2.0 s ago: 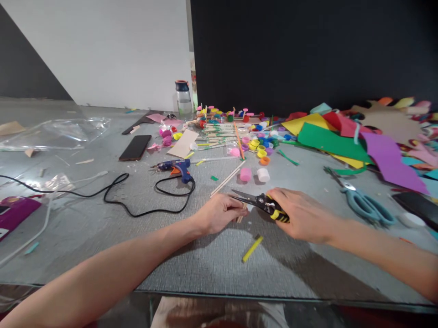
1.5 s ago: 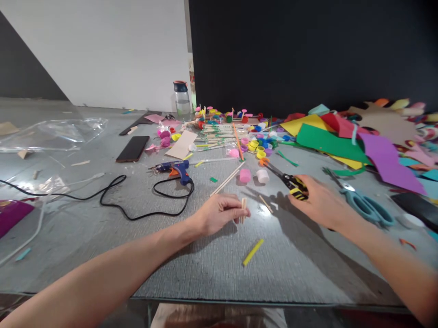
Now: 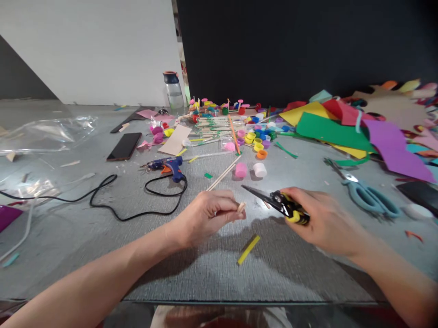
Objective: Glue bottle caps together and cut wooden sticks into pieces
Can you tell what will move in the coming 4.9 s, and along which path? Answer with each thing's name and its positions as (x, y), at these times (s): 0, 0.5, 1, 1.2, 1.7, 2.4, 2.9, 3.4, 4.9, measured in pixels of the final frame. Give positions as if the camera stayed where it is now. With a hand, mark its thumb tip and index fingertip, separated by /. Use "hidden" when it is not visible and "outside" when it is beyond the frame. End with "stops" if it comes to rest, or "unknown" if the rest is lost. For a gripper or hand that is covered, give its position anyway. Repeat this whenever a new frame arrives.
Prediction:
black and yellow snips: (289, 209) (285, 218) (285, 220) (286, 220) (288, 217) (290, 216) (286, 225) (287, 225) (293, 220)
bunch of short wooden sticks: (240, 210) (238, 214) (238, 216) (238, 215) (242, 218) stops
left hand: (246, 214)/(243, 228) (246, 224)/(245, 233) (244, 226)/(243, 237) (244, 225)/(242, 234) (243, 222)/(246, 234) (246, 227)/(246, 237) (244, 229)/(245, 240) (244, 231)/(246, 242) (249, 228)/(250, 235)
right hand: (286, 212)/(277, 197) (285, 226)/(271, 205) (288, 231)/(272, 209) (286, 229)/(271, 208) (287, 227)/(274, 205) (289, 223)/(277, 206) (288, 231)/(274, 212) (289, 232)/(272, 208) (292, 226)/(279, 202)

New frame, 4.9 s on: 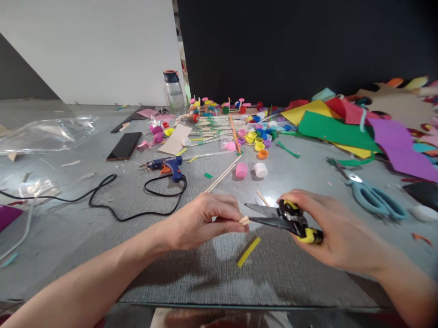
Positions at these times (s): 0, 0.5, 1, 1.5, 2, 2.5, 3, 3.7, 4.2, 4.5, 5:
black and yellow snips: (295, 222) (292, 225) (295, 224) (292, 223) (292, 224) (290, 223) (291, 224) (300, 203) (313, 180) (306, 183) (313, 189)
bunch of short wooden sticks: (243, 221) (244, 220) (244, 217) (246, 215) (245, 217) (244, 218) (244, 215) (243, 213) (205, 172) (197, 168) (196, 170)
left hand: (248, 231)/(250, 237) (245, 223)/(240, 230) (243, 221)/(239, 228) (243, 222)/(244, 226) (244, 220)/(246, 223) (245, 221)/(242, 230) (244, 221)/(246, 225) (247, 218)/(247, 227) (210, 169)/(214, 175) (202, 163)/(206, 170) (200, 166)/(204, 174)
right hand: (294, 227)/(280, 203) (292, 231)/(278, 205) (292, 227)/(284, 210) (291, 229)/(279, 205) (289, 229)/(278, 205) (289, 229)/(275, 204) (289, 229)/(277, 205) (289, 209)/(286, 194) (298, 181)/(312, 180) (290, 175)/(290, 173) (208, 192)/(208, 196)

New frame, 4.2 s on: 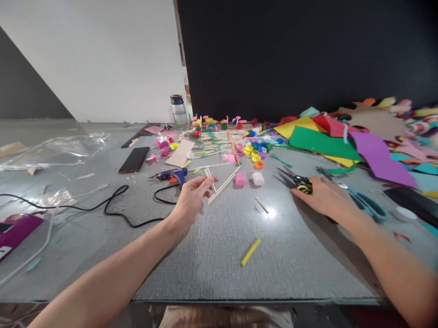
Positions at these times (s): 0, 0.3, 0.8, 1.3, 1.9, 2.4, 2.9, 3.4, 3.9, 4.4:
bunch of short wooden sticks: (211, 180) (204, 178) (203, 179) (212, 184) (232, 210) (234, 210) (236, 215) stops
long wooden stick: (222, 186) (222, 186) (222, 186) (237, 180) (242, 190) (239, 190) (243, 200) (248, 197) (246, 201) (248, 200)
left hand: (215, 178)/(218, 183) (208, 173)/(211, 179) (206, 175)/(210, 182) (218, 182)/(220, 189) (239, 205)/(241, 219) (242, 212)/(238, 221) (242, 218)/(241, 227) stops
right hand: (292, 188)/(305, 186) (283, 182)/(284, 180) (213, 199)/(212, 203) (234, 172)/(233, 177) (239, 162)/(246, 166) (231, 188)/(235, 192) (238, 207)/(240, 213) (238, 210)/(238, 216) (236, 212)/(236, 218) (235, 212)/(235, 220)

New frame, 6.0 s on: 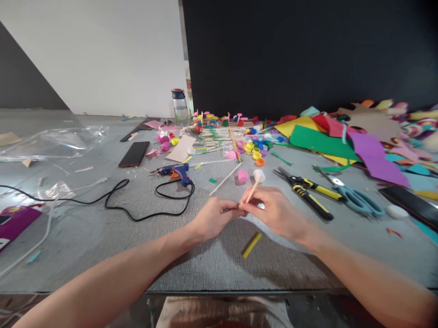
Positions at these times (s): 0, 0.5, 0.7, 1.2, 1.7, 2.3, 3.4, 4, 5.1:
black and yellow snips: (304, 188) (304, 188) (304, 188) (304, 188) (304, 188) (304, 188) (304, 188) (305, 188) (286, 205)
bunch of short wooden sticks: (240, 208) (242, 205) (242, 205) (240, 208) (239, 207) (247, 212) (248, 214) (241, 204) (243, 204)
long wooden stick: (251, 193) (253, 186) (252, 190) (248, 194) (247, 195) (262, 188) (260, 191) (250, 184) (256, 181)
left hand: (245, 212)/(247, 220) (246, 209)/(251, 217) (246, 210)/(250, 217) (243, 212)/(244, 222) (243, 213)/(244, 222) (254, 216)/(259, 226) (257, 217)/(263, 223) (250, 206)/(253, 213) (254, 208)/(255, 216)
right hand: (241, 203)/(242, 211) (247, 200)/(247, 202) (243, 205)/(245, 211) (240, 206)/(241, 213) (241, 207)/(242, 213) (245, 204)/(258, 213) (246, 203)/(257, 211) (301, 188)/(309, 189) (290, 219)/(272, 194)

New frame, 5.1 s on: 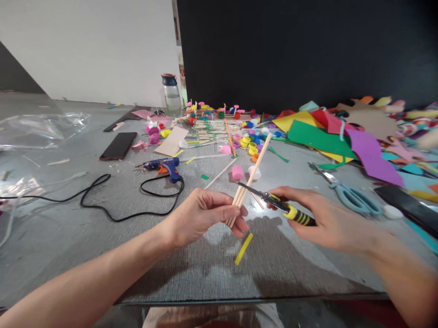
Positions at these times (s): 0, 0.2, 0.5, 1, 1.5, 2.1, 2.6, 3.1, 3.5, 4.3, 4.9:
black and yellow snips: (282, 207) (275, 204) (276, 205) (276, 207) (274, 208) (270, 208) (272, 206) stops
bunch of short wooden sticks: (234, 207) (231, 203) (230, 205) (231, 205) (230, 206) (228, 206) (230, 199) (228, 199) (228, 198) stops
long wooden stick: (250, 180) (247, 178) (247, 182) (248, 184) (247, 184) (243, 187) (245, 183) (245, 182) stops
left hand: (247, 212)/(248, 221) (243, 209)/(244, 218) (242, 210)/(244, 218) (242, 210)/(244, 219) (241, 209)/(244, 219) (240, 209)/(241, 219) (238, 203)/(237, 207) (238, 200)/(234, 206) (240, 199)/(235, 209) stops
right hand: (285, 222)/(267, 194) (277, 218)/(257, 197) (277, 221)/(259, 197) (275, 222)/(260, 197) (273, 221)/(258, 201) (273, 219)/(257, 206) (273, 219)/(267, 213) (267, 216)/(264, 213) (268, 217)/(263, 214) (267, 222)/(263, 215) (268, 221)/(263, 216)

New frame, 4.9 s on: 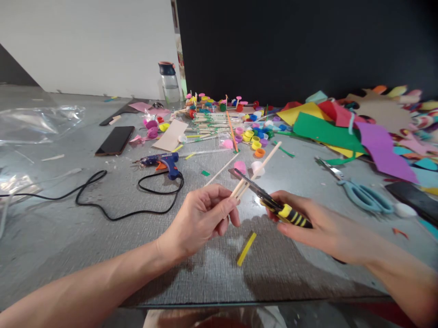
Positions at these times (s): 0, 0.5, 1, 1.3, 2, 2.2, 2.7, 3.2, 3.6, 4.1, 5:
black and yellow snips: (280, 209) (280, 209) (279, 209) (277, 207) (277, 212) (278, 213) (315, 181) (314, 187) (314, 187) (314, 187) (309, 186)
bunch of short wooden sticks: (233, 196) (233, 195) (233, 195) (231, 194) (233, 197) (234, 197) (231, 193) (231, 200) hidden hidden (242, 204)
long wooden stick: (253, 179) (252, 180) (250, 181) (248, 179) (257, 184) (261, 184) (259, 177) (256, 198) (248, 201) (259, 210) (281, 181)
left hand: (243, 198)/(237, 211) (238, 198)/(235, 211) (237, 196)/(234, 211) (237, 196)/(231, 205) (242, 202)/(232, 212) (243, 203)/(234, 213) (236, 198)/(232, 206) (232, 204)/(235, 206) (234, 205)/(234, 209) (239, 208)/(238, 214) (247, 207)/(241, 215)
right hand: (273, 222)/(268, 216) (273, 222)/(268, 217) (272, 222)/(267, 217) (272, 218)/(268, 218) (278, 223)/(271, 219) (277, 222)/(271, 218) (309, 185)/(314, 177) (273, 197)/(260, 193) (255, 199)/(256, 208) (265, 198)/(262, 207) (300, 190)/(310, 187)

